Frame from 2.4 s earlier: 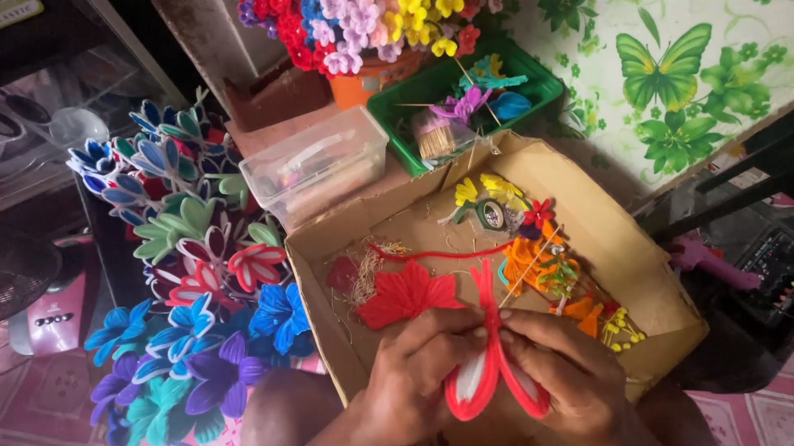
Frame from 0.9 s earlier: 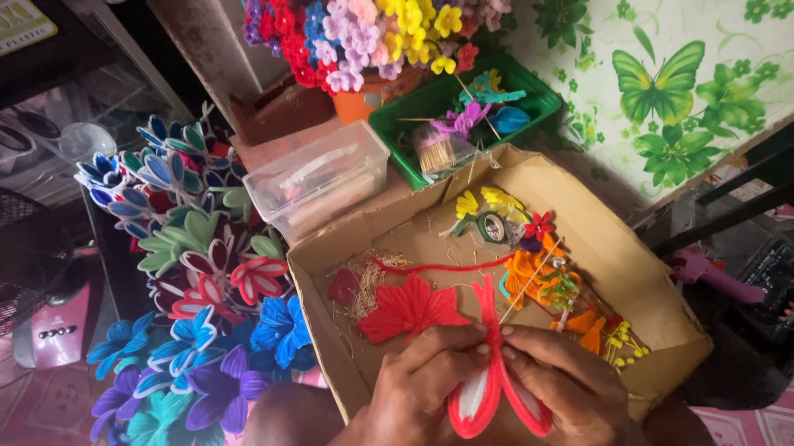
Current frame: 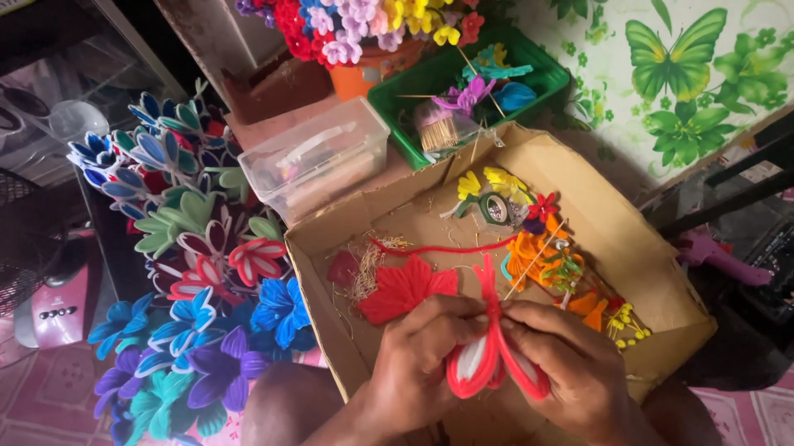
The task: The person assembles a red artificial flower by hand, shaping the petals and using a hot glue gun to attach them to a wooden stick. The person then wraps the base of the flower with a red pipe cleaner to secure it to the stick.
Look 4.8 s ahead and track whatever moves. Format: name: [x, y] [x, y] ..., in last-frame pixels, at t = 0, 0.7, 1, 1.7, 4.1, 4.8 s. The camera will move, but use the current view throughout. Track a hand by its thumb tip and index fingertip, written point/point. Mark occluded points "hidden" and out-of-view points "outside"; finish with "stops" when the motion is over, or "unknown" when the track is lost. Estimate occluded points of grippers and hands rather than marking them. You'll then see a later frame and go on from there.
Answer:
red and white pipe-cleaner flower: [495, 351] [485, 339] [505, 332] [519, 280] [260, 203] [260, 203]
left hand: [501, 370]/[486, 327] [471, 327]/[470, 308] [478, 341]/[469, 289] [474, 343]/[477, 363] outside [401, 244]/[390, 229]
right hand: [504, 342]/[504, 329] [553, 315]/[549, 273] [513, 328]/[506, 302] [494, 353]/[498, 364] [706, 415]/[715, 411] [448, 332]/[445, 299]

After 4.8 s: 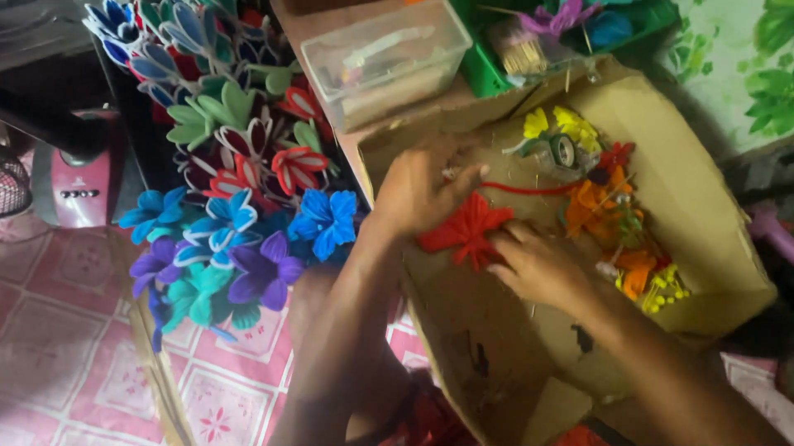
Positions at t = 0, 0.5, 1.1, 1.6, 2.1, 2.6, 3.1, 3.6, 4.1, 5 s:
solid red pipe-cleaner flower: [468, 228] [469, 217] [548, 209] [548, 198] [522, 240] [569, 247] [559, 246] [535, 263] [540, 282] [524, 263]
left hand: [488, 167]/[471, 153] [480, 173]/[465, 158] [498, 219]/[513, 205] [503, 209]/[511, 197] [492, 254]/[520, 223] [480, 235]/[515, 170] [522, 244]/[531, 241] [542, 267]/[540, 256] [535, 287]/[545, 273] [534, 265]/[531, 237]
right hand: [491, 271]/[493, 239] [501, 242]/[496, 237] [601, 260]/[627, 232] [630, 241]/[603, 219] [544, 271]/[541, 267] [585, 274]/[591, 270] [600, 303]/[593, 250] [576, 288]/[566, 278] [590, 306]/[582, 311] [565, 275]/[567, 239]

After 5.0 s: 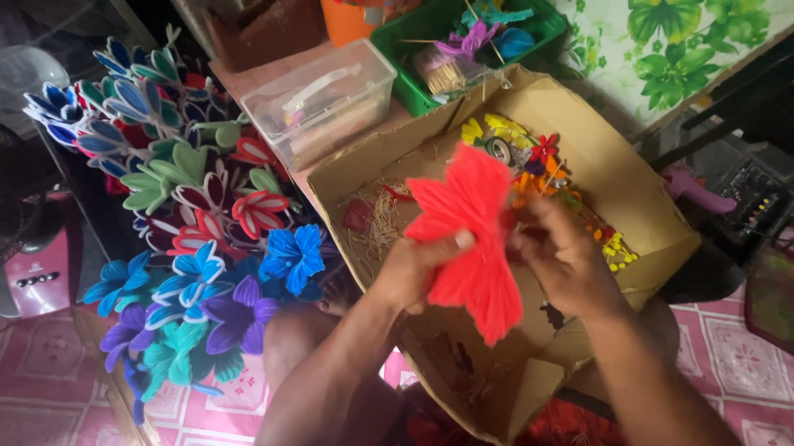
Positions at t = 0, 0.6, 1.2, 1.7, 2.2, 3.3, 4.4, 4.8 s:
solid red pipe-cleaner flower: [469, 242] [520, 332] [568, 415] [612, 445] [602, 420] [483, 306] [476, 309] [478, 325]
pink hot glue gun: [695, 191] [695, 191] [695, 191] [695, 191] [695, 191] [697, 183] [728, 186] [711, 286]
left hand: [475, 241]/[473, 218] [497, 324]/[492, 310] [547, 427]/[555, 420] outside/[614, 415] [603, 435]/[603, 396] [473, 316]/[420, 281] [464, 325]/[443, 294] [478, 362]/[462, 325]
right hand: [506, 245]/[501, 213] [567, 351]/[566, 322] [586, 407]/[599, 398] [618, 435]/[608, 400] [591, 404]/[594, 376] [727, 214]/[737, 198] [749, 214]/[738, 202] [705, 336]/[667, 269]

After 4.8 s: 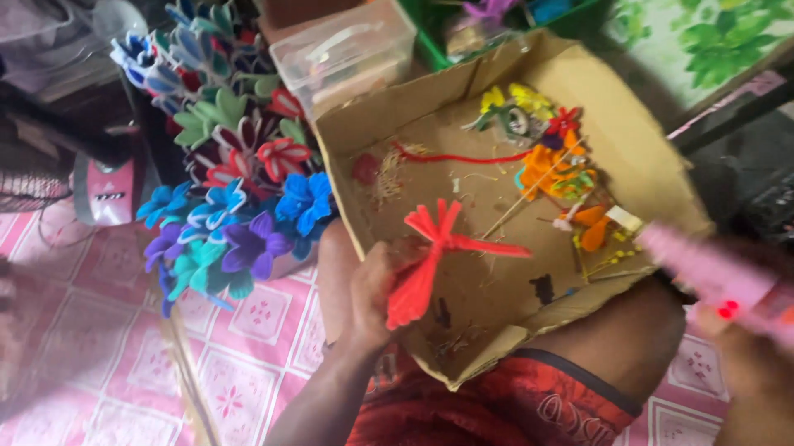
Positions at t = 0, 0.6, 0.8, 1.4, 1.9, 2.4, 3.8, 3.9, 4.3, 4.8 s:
solid red pipe-cleaner flower: [434, 258] [420, 265] [417, 268] [422, 282] stops
pink hot glue gun: [713, 275] [532, 306] [519, 315] [505, 314] [509, 303] [508, 301] [510, 323] [511, 317] [507, 331] [506, 325]
left hand: [426, 288]/[422, 258] [410, 285]/[407, 266] [417, 291]/[406, 271] [421, 287]/[414, 277] [419, 285]/[414, 278] [417, 285]/[414, 277] [422, 285]/[413, 276] stops
right hand: [687, 320]/[658, 246] [536, 329]/[524, 294] [521, 335]/[517, 314] [501, 334]/[517, 315] [507, 323]/[521, 301] [508, 326]/[519, 306] [505, 348]/[511, 322] [506, 340]/[520, 324] [503, 355]/[510, 335] [503, 351]/[486, 314]

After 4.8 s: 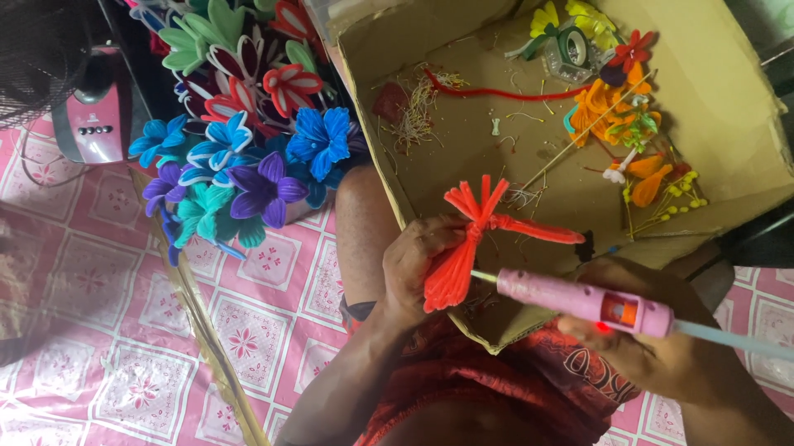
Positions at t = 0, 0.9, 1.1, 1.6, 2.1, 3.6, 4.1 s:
solid red pipe-cleaner flower: [469, 245] [469, 246] [468, 247] [470, 247] [469, 246] [470, 237] [463, 212]
pink hot glue gun: [583, 302] [584, 268] [586, 263] [584, 268] [581, 272] [673, 262] outside
left hand: [472, 247]/[459, 238] [470, 249]/[460, 239] [471, 247]/[461, 239] [471, 247]/[460, 238] [468, 246]/[460, 239] [465, 250]/[461, 231] [448, 231]/[441, 219]
right hand: [568, 326]/[543, 283] [572, 294]/[586, 277] [573, 289]/[584, 272] [572, 297]/[576, 275] [568, 303]/[579, 282] [636, 283]/[600, 233] outside

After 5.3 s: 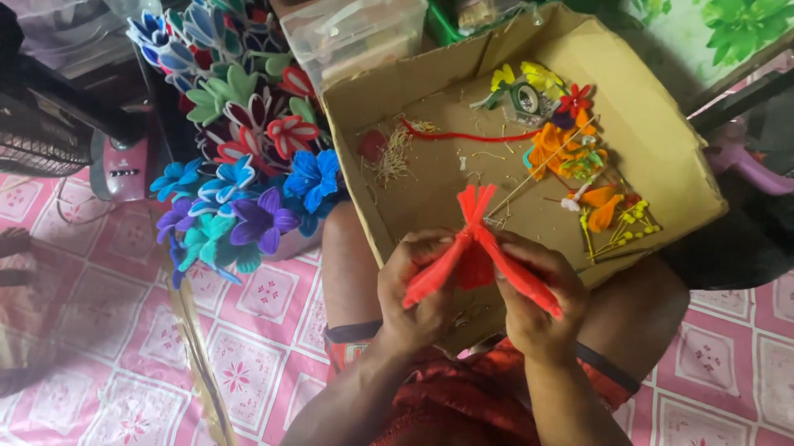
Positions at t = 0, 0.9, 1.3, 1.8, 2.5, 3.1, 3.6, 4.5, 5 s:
solid red pipe-cleaner flower: [475, 258] [491, 300] [488, 301] [487, 303] [487, 323] [498, 421] outside [465, 302] [551, 125]
left hand: [455, 266]/[449, 248] [464, 307]/[469, 278] [462, 306]/[475, 281] [465, 314]/[478, 283] [464, 331]/[475, 297] [473, 421]/[487, 396] outside [440, 299]/[455, 275] [527, 107]/[544, 91]
right hand: [492, 265]/[504, 248] [523, 298]/[521, 275] [514, 294]/[513, 284] [515, 303]/[508, 286] [510, 320]/[509, 303] [511, 434]/[524, 388] outside/[544, 426] [485, 305]/[486, 282] [567, 146]/[574, 116]

